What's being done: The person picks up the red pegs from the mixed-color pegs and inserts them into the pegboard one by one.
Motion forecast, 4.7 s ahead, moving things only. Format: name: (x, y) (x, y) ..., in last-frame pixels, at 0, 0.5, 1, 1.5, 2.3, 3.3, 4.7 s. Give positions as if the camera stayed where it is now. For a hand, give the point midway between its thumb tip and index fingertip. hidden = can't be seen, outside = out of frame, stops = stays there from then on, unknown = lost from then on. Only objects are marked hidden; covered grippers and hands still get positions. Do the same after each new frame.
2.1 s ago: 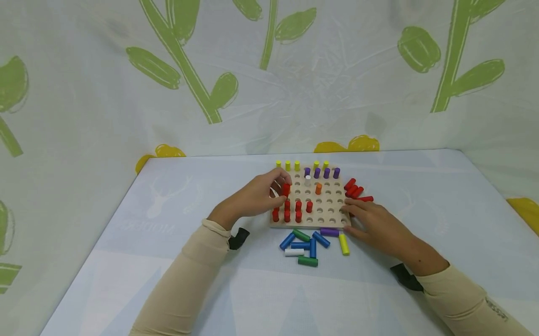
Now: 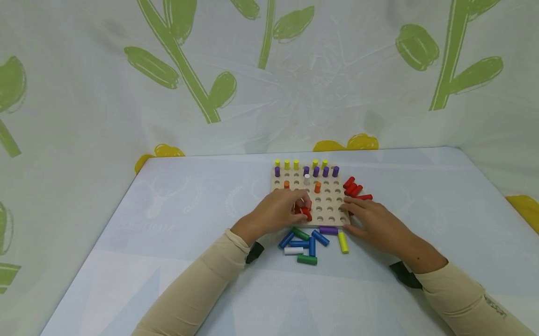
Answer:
left hand: (307, 217) (307, 217) (308, 217) (305, 203) (272, 185) unknown

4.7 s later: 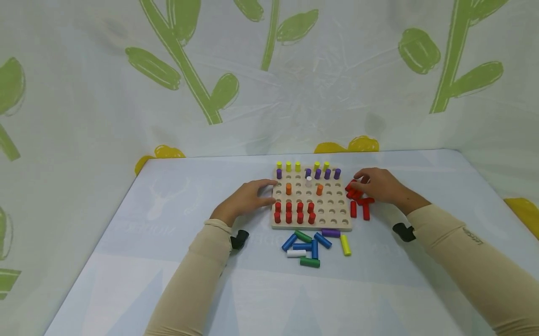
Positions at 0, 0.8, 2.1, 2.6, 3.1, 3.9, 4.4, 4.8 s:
red peg: (350, 186) (351, 185) (350, 182) (347, 185) (340, 189) (332, 194) (327, 199) (326, 202)
right hand: (351, 184) (347, 185) (348, 181) (345, 184) (339, 188) (331, 192) (328, 198) (326, 203)

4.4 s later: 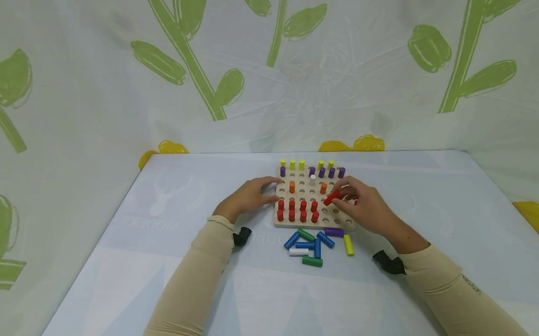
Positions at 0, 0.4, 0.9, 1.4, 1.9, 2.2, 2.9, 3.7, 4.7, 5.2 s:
red peg: (331, 198) (330, 201) (329, 206) stops
right hand: (332, 197) (330, 203) (329, 208) (328, 208) (324, 209) (324, 209) (341, 194) (356, 189) (357, 196) (356, 196)

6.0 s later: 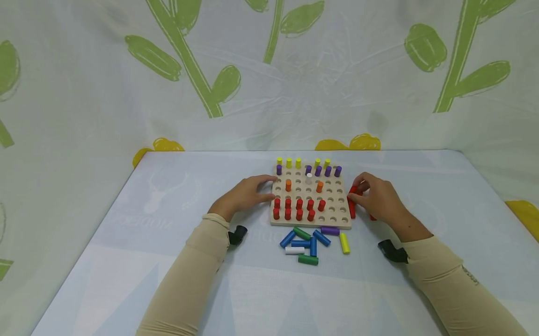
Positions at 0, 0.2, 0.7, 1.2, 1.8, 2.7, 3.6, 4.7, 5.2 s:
red peg: (353, 191) (353, 191) (351, 192) (342, 198) (330, 209) (325, 214) stops
right hand: (350, 193) (350, 193) (349, 193) (340, 198) (329, 209) (323, 215) (322, 217) (330, 207) (343, 192)

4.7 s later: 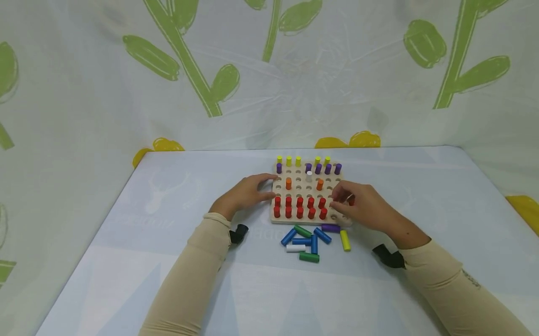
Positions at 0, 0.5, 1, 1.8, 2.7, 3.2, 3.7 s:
right hand: (331, 204) (343, 190) (354, 185) (357, 193) stops

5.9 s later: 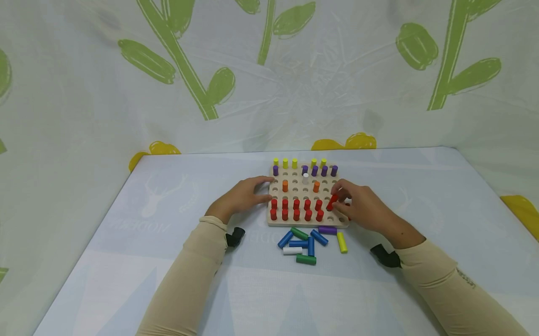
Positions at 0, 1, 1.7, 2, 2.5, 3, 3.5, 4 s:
right hand: (331, 203) (327, 206) (337, 198) (342, 201) (346, 208) (346, 211) stops

